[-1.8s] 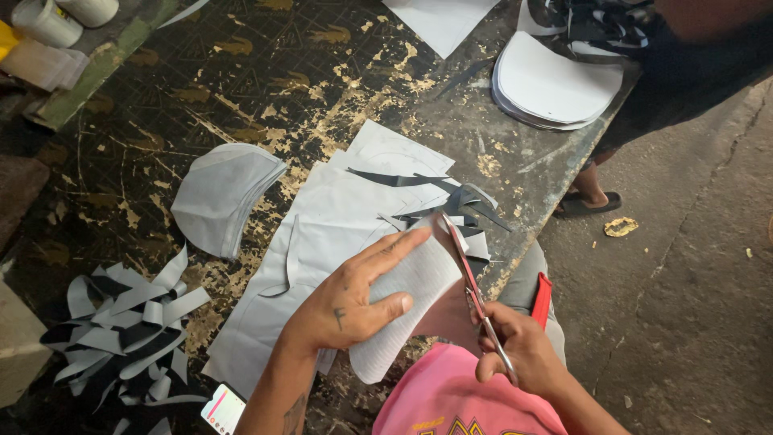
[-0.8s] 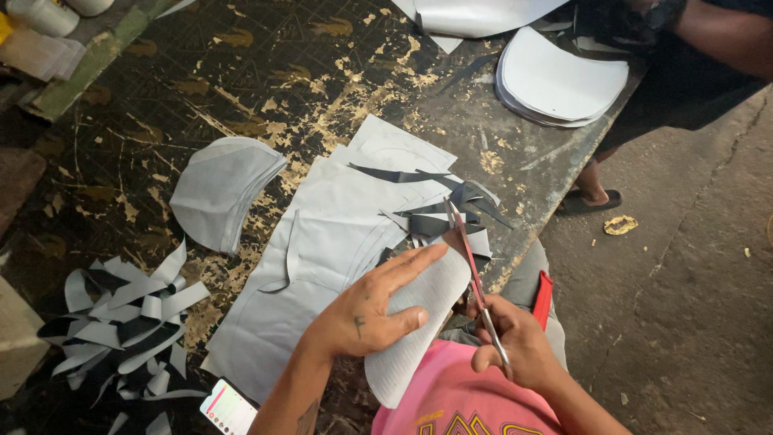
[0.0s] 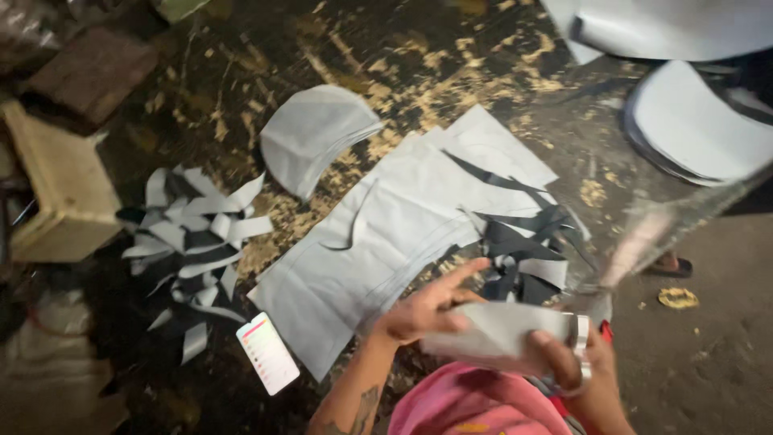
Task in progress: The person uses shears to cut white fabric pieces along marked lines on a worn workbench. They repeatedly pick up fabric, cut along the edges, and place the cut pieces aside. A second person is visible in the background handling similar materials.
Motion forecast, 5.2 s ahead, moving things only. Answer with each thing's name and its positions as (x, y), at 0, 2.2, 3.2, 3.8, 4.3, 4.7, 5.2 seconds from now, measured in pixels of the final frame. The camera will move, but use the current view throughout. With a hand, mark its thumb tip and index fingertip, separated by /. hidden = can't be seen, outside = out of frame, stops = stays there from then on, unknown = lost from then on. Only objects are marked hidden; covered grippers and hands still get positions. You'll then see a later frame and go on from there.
metal shears with red blade edge: (600, 296) hidden (607, 338) (614, 330) (601, 324) (586, 322) (564, 311)
white visor-shaped fabric piece: (501, 335) (322, 118) (337, 130) stops
large white and black fabric offcut: (522, 256) (522, 256) (536, 226) (565, 212) (502, 223) (496, 234) (556, 208)
left hand: (462, 329)/(483, 266) (304, 155)/(278, 129) (537, 266)/(547, 235) (515, 206)/(515, 176) (475, 274)/(458, 237) (467, 281)/(471, 260) (532, 203)/(521, 159)

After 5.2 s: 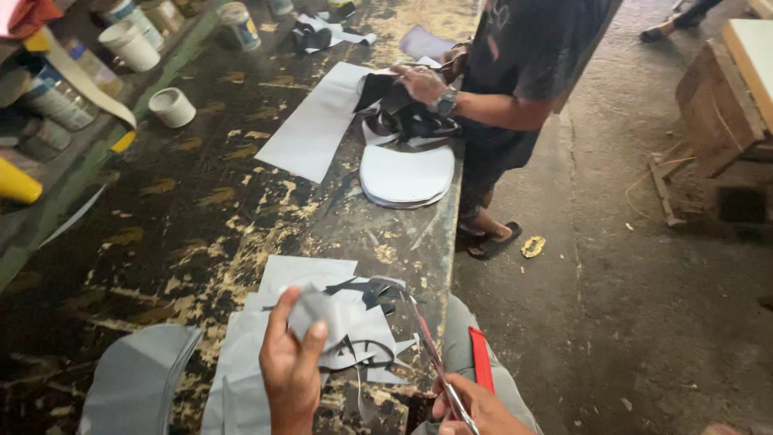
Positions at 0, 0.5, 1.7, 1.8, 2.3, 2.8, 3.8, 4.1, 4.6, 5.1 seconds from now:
metal shears with red blade edge: (440, 369) (441, 393) (430, 381) (430, 380) (432, 373) (433, 376) (434, 361) (432, 361) (429, 355) (424, 364)
large white and black fabric offcut: (332, 324) (358, 293) (360, 305) (360, 306) (361, 308) (371, 326) (377, 325) (376, 320) (377, 322) (383, 329)
left hand: (321, 327)/(298, 295) (350, 308)/(309, 254) (382, 337)/(337, 276) (383, 337)/(338, 277) (380, 336)/(341, 281) (372, 345)/(348, 282) (379, 347)/(351, 278) (379, 345)/(349, 273) (388, 349)/(353, 281) (392, 364)/(358, 301)
right hand: (443, 427)/(435, 391) outside/(440, 415) outside/(429, 401) outside/(428, 402) outside/(432, 406) outside/(430, 400) outside/(431, 386) outside/(428, 385) outside/(427, 385) outside/(419, 383)

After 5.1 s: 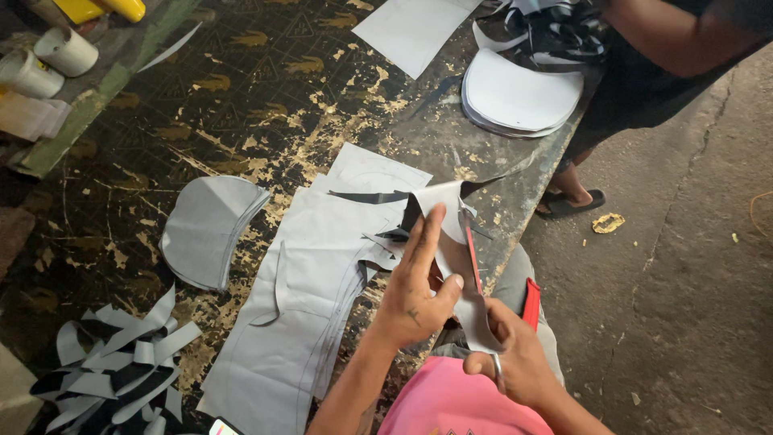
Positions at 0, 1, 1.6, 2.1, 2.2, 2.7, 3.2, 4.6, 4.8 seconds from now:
large white and black fabric offcut: (453, 242) (443, 246) (454, 204) (449, 199) (451, 199) (458, 229) (445, 223) (436, 202) (435, 203)
left hand: (453, 278)/(434, 207) (431, 238)/(423, 187) (439, 250)/(423, 168) (439, 252)/(421, 175) (436, 242)/(422, 178) (439, 261)/(428, 175) (426, 229)/(421, 174) (435, 244)/(425, 158) (435, 246)/(425, 160)
right hand: (470, 369)/(467, 304) (463, 370)/(466, 316) (475, 381)/(464, 301) (460, 365)/(466, 307) (460, 368)/(469, 308) (479, 385)/(466, 294) (457, 370)/(464, 314) (456, 362)/(467, 308) (453, 360)/(466, 309)

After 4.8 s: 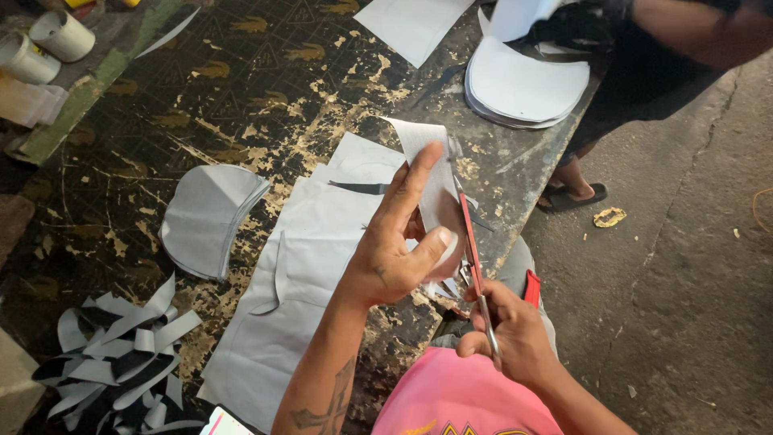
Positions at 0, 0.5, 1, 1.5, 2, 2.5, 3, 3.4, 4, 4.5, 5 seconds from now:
metal shears with red blade edge: (477, 278) (469, 279) (470, 280) (473, 273) (472, 273) (472, 261) (471, 265) (509, 272) (522, 273) (520, 288) (531, 307)
large white and black fabric offcut: (438, 193) (419, 190) (435, 178) (441, 187) (447, 201) (451, 227) (437, 237) (109, 175) outside hidden hidden
small pointed fabric scrap: hidden hidden hidden hidden hidden hidden hidden hidden hidden (431, 264) (425, 225)
left hand: (438, 237)/(429, 148) (425, 208)/(417, 152) (438, 247)/(419, 162) (452, 261)/(438, 181) (437, 242)/(430, 176) (442, 259)/(436, 197) (432, 264)/(423, 204) (5, 171)/outside (31, 333)/outside (423, 286)/(413, 256) (413, 248)/(411, 239)
right hand: (453, 350)/(467, 300) (450, 355)/(460, 308) (448, 359)/(459, 301) (446, 344)/(459, 300) (448, 352)/(457, 300) (451, 339)/(458, 296) (451, 327)/(461, 300) (502, 319)/(502, 294) (498, 295)/(506, 279) (500, 333)/(511, 316) (509, 341)/(519, 328)

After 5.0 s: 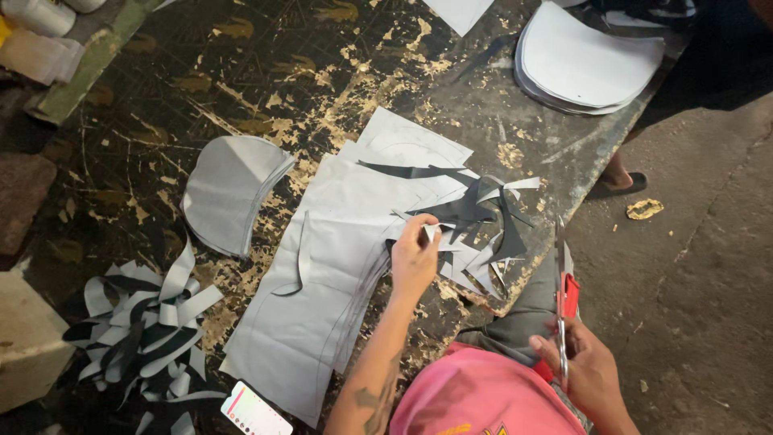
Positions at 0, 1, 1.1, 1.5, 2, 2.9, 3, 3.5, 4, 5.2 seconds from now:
metal shears with red blade edge: (562, 308) (493, 301) (493, 300) (486, 297) (486, 296) (527, 280) (523, 279) (534, 290) (532, 294) (520, 252)
small pointed fabric scrap: (457, 215) (460, 230) (459, 230) (452, 233) (448, 247) (184, 278) stops
thin curved fabric strip: (301, 257) (301, 257) (301, 257) (301, 257) (301, 257) (301, 257) (308, 249) (410, 246) (399, 234) hidden
white marked fabric sheet: (312, 290) (312, 290) (312, 290) (312, 290) (312, 290) (312, 290) (312, 290) (312, 290) (312, 290) (388, 282)
left hand: (441, 238)/(439, 228) (466, 271)/(445, 213) (466, 270)/(443, 214) (465, 273)/(441, 216) (467, 280)/(445, 225) (313, 285)/(293, 267) (322, 276)/(308, 264) (409, 268)/(402, 246) (362, 270)/(353, 222) (393, 333)/(403, 309)
right hand: (535, 342)/(546, 328) (489, 378)/(489, 322) (487, 376)/(486, 320) (479, 368)/(484, 329) (476, 359)/(484, 327) (515, 321)/(519, 310) (512, 322)/(518, 312) (521, 330)/(527, 318) (517, 337)/(527, 324) (488, 290)/(490, 279)

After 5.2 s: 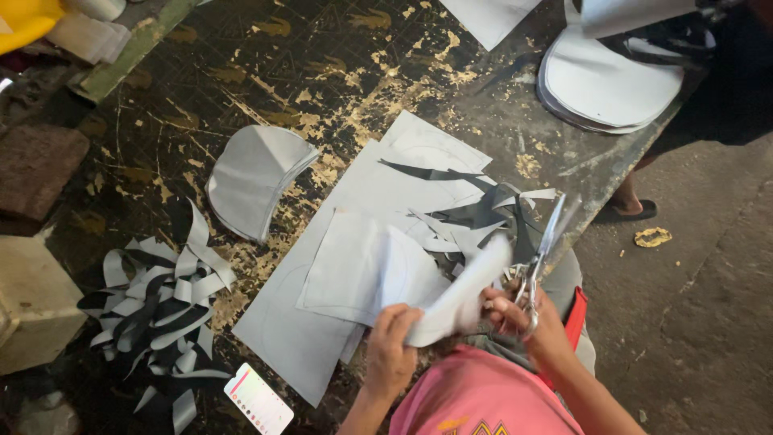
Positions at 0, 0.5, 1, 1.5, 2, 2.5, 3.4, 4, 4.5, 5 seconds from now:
metal shears with red blade edge: (535, 266) (500, 254) (475, 251) (500, 157) (549, 117) (527, 274) (512, 296) (514, 291) (507, 279) (517, 282)
white marked fabric sheet: (405, 284) (422, 282) (415, 288) (434, 259) (448, 228) (395, 167) (413, 197) (415, 197) (415, 192) (433, 194)
left hand: (407, 333)/(419, 309) (407, 313)/(411, 292) (400, 310)/(386, 285) (418, 336)/(465, 313) (464, 285)/(480, 243) (438, 228)/(434, 194) (467, 244)/(463, 268) (469, 243)/(465, 271) (463, 240)/(459, 248) (475, 246)/(467, 232)
right hand: (502, 300)/(503, 290) (471, 301)/(477, 285) (450, 294)/(456, 277) (465, 252)/(475, 214) (509, 223)/(521, 175) (523, 357)/(502, 292) (494, 375)/(491, 302) (500, 374)/(492, 301) (484, 357)/(494, 305) (496, 367)/(495, 305)

